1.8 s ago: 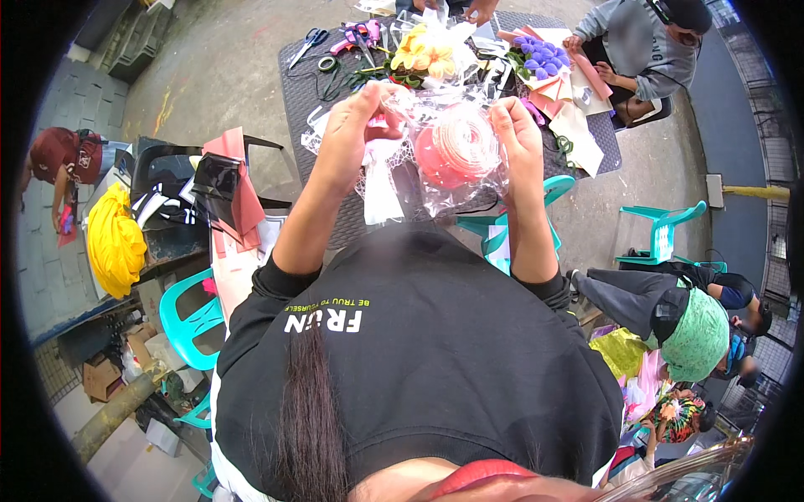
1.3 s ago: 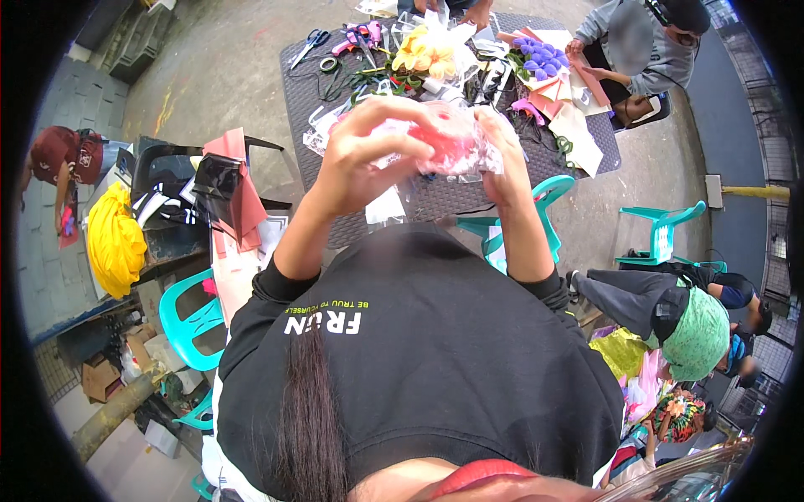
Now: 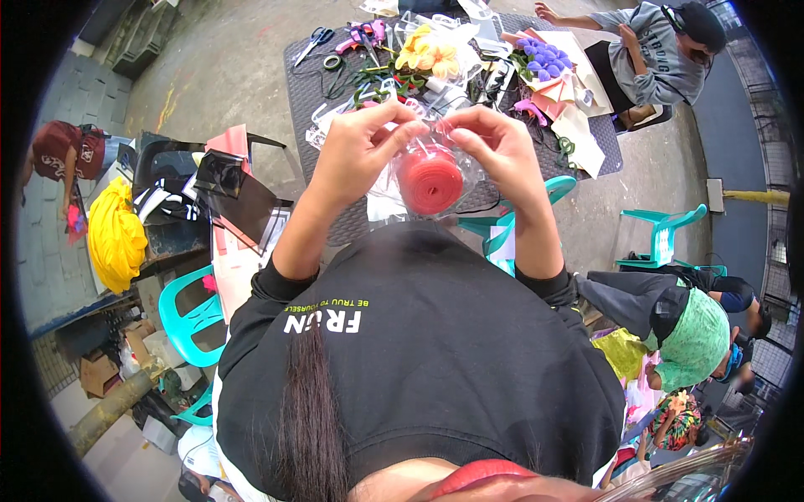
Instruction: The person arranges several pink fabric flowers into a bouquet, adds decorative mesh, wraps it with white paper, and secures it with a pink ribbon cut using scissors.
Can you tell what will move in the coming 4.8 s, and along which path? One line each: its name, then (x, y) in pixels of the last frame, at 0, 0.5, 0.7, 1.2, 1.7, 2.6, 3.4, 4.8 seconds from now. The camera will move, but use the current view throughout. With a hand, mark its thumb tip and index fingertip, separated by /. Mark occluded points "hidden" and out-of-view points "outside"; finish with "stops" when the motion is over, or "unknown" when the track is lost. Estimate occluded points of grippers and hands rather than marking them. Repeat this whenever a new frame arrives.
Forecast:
pink ribbon spool: (431, 181) (426, 157) (440, 176) (457, 195) (459, 199) (441, 157) (364, 116) (420, 177)
clear plastic wrapper: (433, 163) (427, 142) (439, 157) (452, 176) (451, 200) (435, 157) (465, 156) (462, 159)
left hand: (412, 129)/(413, 126) (413, 116)/(424, 104) (418, 134)/(422, 130) (420, 158)/(431, 142) (424, 188)/(437, 167) (392, 153)/(401, 140) (340, 113)/(346, 111) (370, 172)/(372, 171)
right hand: (455, 133)/(447, 123) (445, 126)/(449, 122) (451, 133)/(450, 131) (449, 135)/(448, 147) (453, 135)/(438, 144) (454, 171)/(455, 140) (469, 158)/(478, 139) (421, 191)/(422, 160)

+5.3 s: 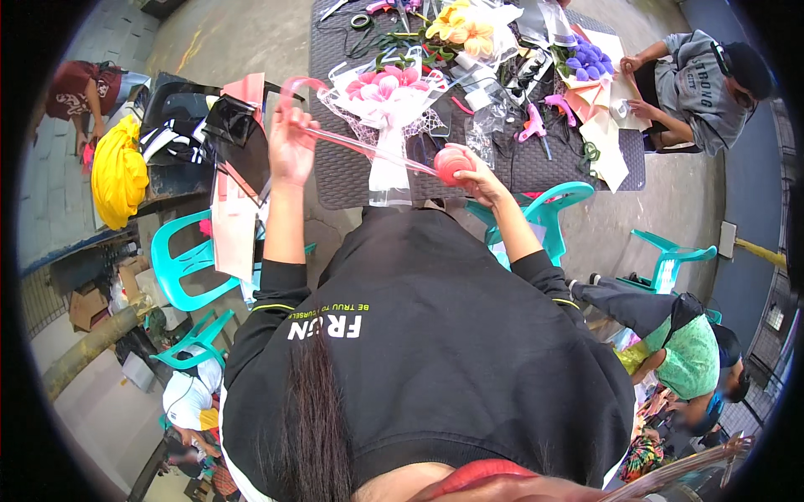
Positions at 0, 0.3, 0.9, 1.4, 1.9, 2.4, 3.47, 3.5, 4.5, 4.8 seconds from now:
pink ribbon spool: (454, 164) (473, 169) (505, 163) (516, 150) (478, 106) (453, 87) (501, 80) (505, 81) (485, 44) (483, 33)
length of sheer pink ribbon: (358, 146) (350, 158) (346, 169) (347, 181) (341, 166) (367, 143) (353, 151) (353, 151) (380, 124) (380, 125)
left hand: (283, 113)/(287, 103) (228, 122)/(226, 105) (201, 168)/(193, 158) (201, 170)/(202, 162) (367, 112)/(376, 76) (410, 86)/(412, 88) (395, 100)/(401, 98) (394, 100)/(400, 98) (445, 89)/(458, 81) (449, 73)/(461, 55)
right hand: (455, 177)/(450, 147) (475, 176)/(474, 149) (503, 171)/(506, 144) (516, 157)/(517, 138) (478, 118)/(481, 90) (452, 103)/(457, 72) (501, 97)/(499, 55) (504, 95)/(501, 54) (492, 68)/(490, 13) (486, 57)/(497, 0)

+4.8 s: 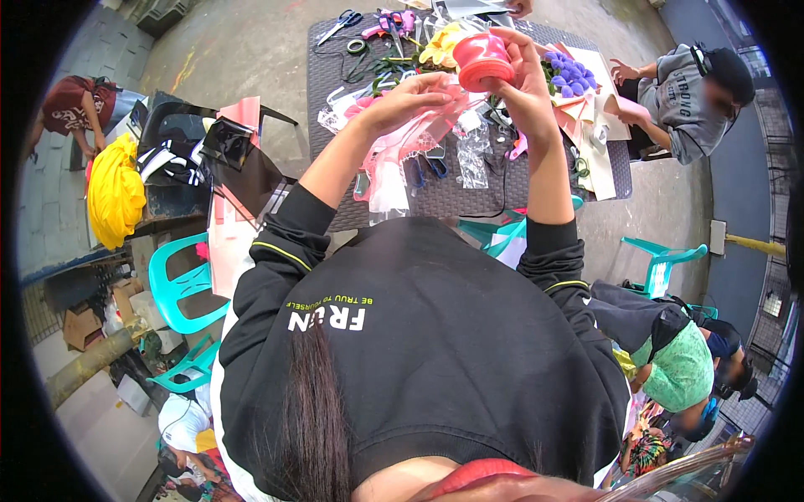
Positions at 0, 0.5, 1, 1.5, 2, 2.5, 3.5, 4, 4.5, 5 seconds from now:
pink ribbon spool: (484, 63) (484, 67) (506, 119) (472, 178) stops
blue-handled scissors: (433, 163) (433, 163) (433, 163) hidden hidden hidden (443, 224) (459, 234) (459, 227) (464, 226)
length of sheer pink ribbon: (387, 148) (398, 138) (372, 160) (343, 181) (342, 188) (349, 181) (391, 193) (405, 192) (410, 194) (412, 192)
left hand: (449, 99)/(459, 81) (467, 89)/(472, 70) (438, 127)/(429, 128) (435, 177)/(432, 169) (430, 180)/(426, 174) (434, 180)/(435, 159) (433, 188)/(447, 190) (442, 195)/(453, 189) (438, 200)/(454, 188) (436, 199)/(455, 186)
right hand: (485, 85)/(495, 30) (486, 88)/(496, 34) (504, 136)/(499, 89) (469, 179)/(473, 166) (450, 215)/(446, 217) (422, 182)/(424, 175) (439, 235)/(449, 219) (457, 245)/(446, 238) (455, 231)/(444, 232) (459, 232)/(446, 232)

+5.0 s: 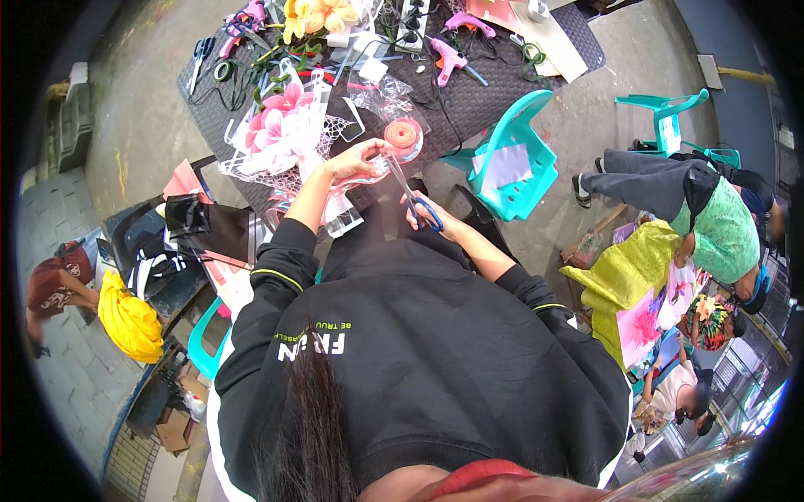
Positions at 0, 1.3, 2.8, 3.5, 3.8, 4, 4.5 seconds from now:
pink ribbon spool: (401, 134) (401, 134) (394, 93) (403, 69) stops
blue-handled scissors: (415, 198) (434, 198) (415, 128) stops
length of sheer pink ribbon: (349, 183) (340, 183) (246, 247) (246, 251) (230, 262) (260, 222) (354, 166)
left hand: (377, 176)/(392, 149) (372, 173)/(382, 145) (271, 186)/(255, 145) (291, 168)/(268, 149) (292, 185)/(270, 142) (335, 219)/(328, 174) (337, 223)/(334, 216)
right hand: (415, 204)/(404, 205) (425, 193)/(431, 177) (400, 101)/(387, 83) (293, 187)/(277, 149) (292, 166)/(290, 154) (323, 129)/(318, 120) (462, 72)/(470, 53)

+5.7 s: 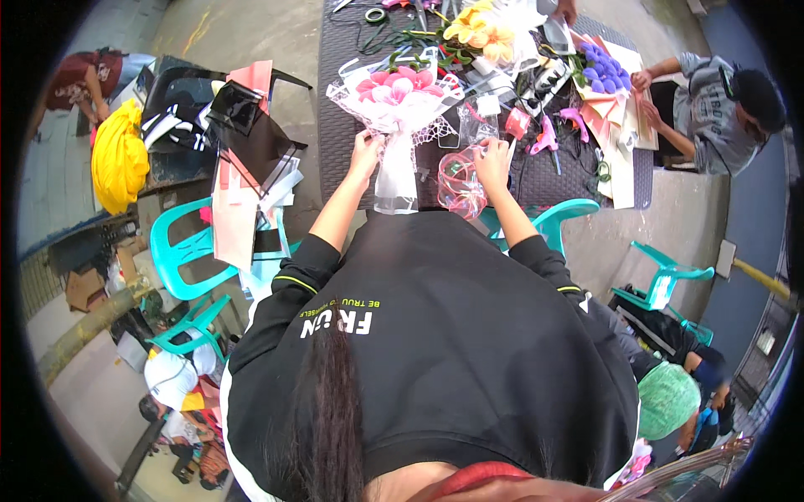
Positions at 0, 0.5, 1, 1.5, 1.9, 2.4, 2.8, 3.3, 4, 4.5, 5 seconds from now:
pink flower bouquet in white wrap: (398, 105) (398, 105) (398, 104) (379, 96) (378, 72) (394, 51) (420, 33) (432, 29) (394, 18) (379, 24) (334, 51)
white decorative mesh: (415, 132) (427, 131) (414, 128) (404, 128) (393, 112) (348, 91) (342, 63) (340, 50) (299, 56) (279, 82) (344, 122)
left hand: (382, 137)/(372, 131) (390, 150)/(385, 148) (398, 139)/(401, 136) (381, 135)/(387, 130) (384, 134)/(377, 112) (369, 119)/(361, 103) (360, 100)/(346, 84) (327, 55)/(323, 42) (379, 130)/(366, 66) (382, 142)/(391, 95) (370, 115)/(378, 78)
right hand: (481, 148)/(489, 142) (424, 144)/(430, 143) (398, 141)/(403, 143) (390, 151)/(408, 141) (385, 140)/(399, 128) (390, 125)/(409, 102) (404, 110)/(439, 87) (418, 105)/(446, 80) (395, 114)/(415, 86) (386, 127)/(402, 105) (365, 145)/(410, 88)

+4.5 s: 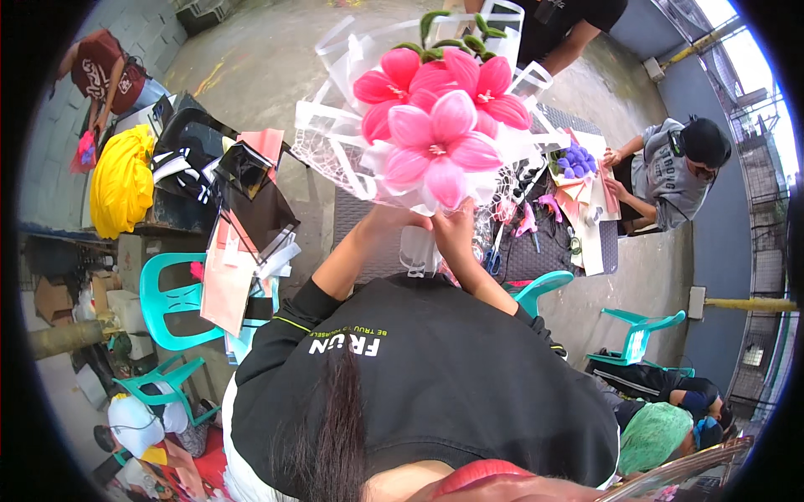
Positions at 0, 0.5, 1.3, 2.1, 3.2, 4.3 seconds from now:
pink flower bouquet in white wrap: (433, 123) (395, 138) (412, 146) (425, 144) (374, 126) (372, 116)
white decorative mesh: (329, 153) (384, 200) (477, 184) (485, 189) (463, 185) (467, 160)
left hand: (424, 218)/(431, 181) (415, 195)/(418, 166) (415, 196)/(417, 169) (418, 202)/(422, 176) (387, 192)/(389, 160) (392, 181)/(396, 159)
right hand: (423, 207)/(434, 190) (407, 219)/(445, 177) (432, 213)/(467, 180) (443, 206)/(468, 185) (464, 165)/(464, 163) (425, 217)/(434, 186)

